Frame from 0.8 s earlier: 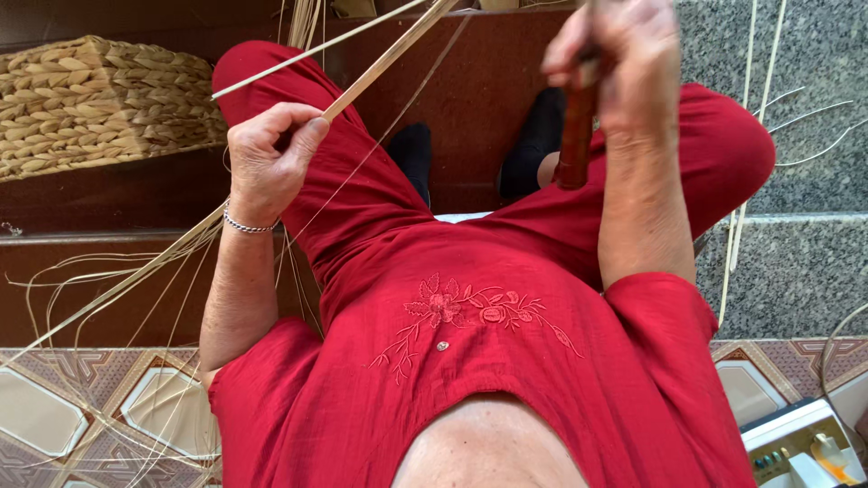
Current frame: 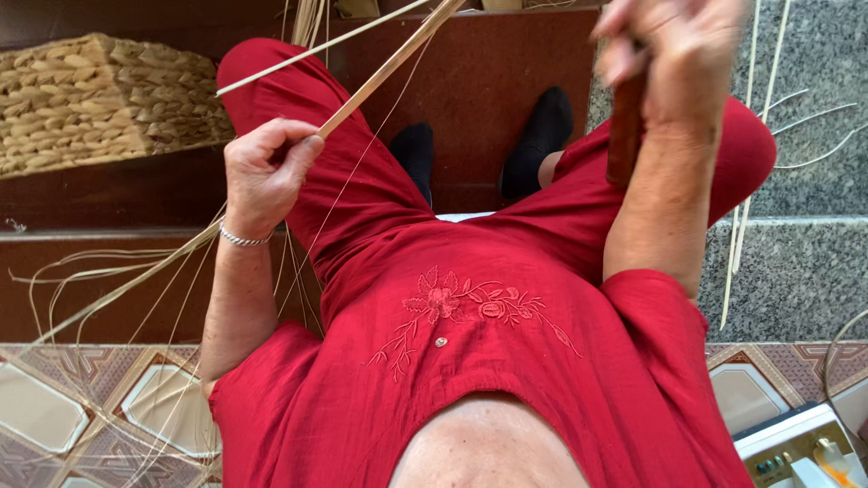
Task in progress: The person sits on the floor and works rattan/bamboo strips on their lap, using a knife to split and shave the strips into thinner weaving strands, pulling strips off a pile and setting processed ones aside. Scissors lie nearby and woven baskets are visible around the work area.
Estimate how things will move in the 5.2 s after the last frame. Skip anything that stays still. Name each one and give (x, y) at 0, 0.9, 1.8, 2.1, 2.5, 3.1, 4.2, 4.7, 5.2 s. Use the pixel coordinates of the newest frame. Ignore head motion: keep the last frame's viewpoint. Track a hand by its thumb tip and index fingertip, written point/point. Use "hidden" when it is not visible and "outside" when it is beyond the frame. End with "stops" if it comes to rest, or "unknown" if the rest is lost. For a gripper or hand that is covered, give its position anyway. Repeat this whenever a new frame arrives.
knife with brown wooden handle: (629, 88) hidden (441, 95) (459, 83) (472, 120) (443, 127) (458, 133) (449, 135) (445, 137)
long flat rattan strip: (317, 137) (305, 143) (209, 200) (189, 183) (183, 180) (171, 184) (186, 201) (190, 209) (190, 207)
left hand: (321, 138)/(318, 135) (309, 143)/(304, 140) (316, 97)/(312, 82) (359, 20)/(359, 13) (355, 22)/(356, 25) (393, 77)/(384, 76) (410, 89)/(404, 90) (413, 94)/(393, 103) (410, 104)/(388, 112)

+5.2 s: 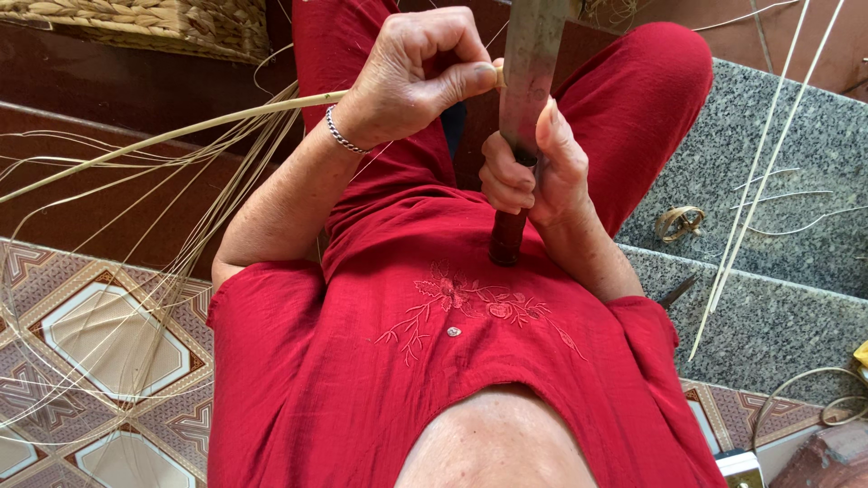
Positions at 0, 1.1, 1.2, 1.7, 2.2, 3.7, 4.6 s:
knife with brown wooden handle: (522, 117) (532, 115) (529, 113) (530, 108) (527, 105) (524, 103) (520, 96)
long flat rattan strip: (237, 115) (248, 105) (252, 112) (261, 117) (265, 118) (277, 116) (274, 125)
right hand: (562, 107)/(504, 75) (569, 88)/(503, 74) (566, 87)/(502, 74) (566, 84)/(506, 71) (565, 88)/(508, 81) (560, 90)/(517, 86) (554, 69)/(514, 87)

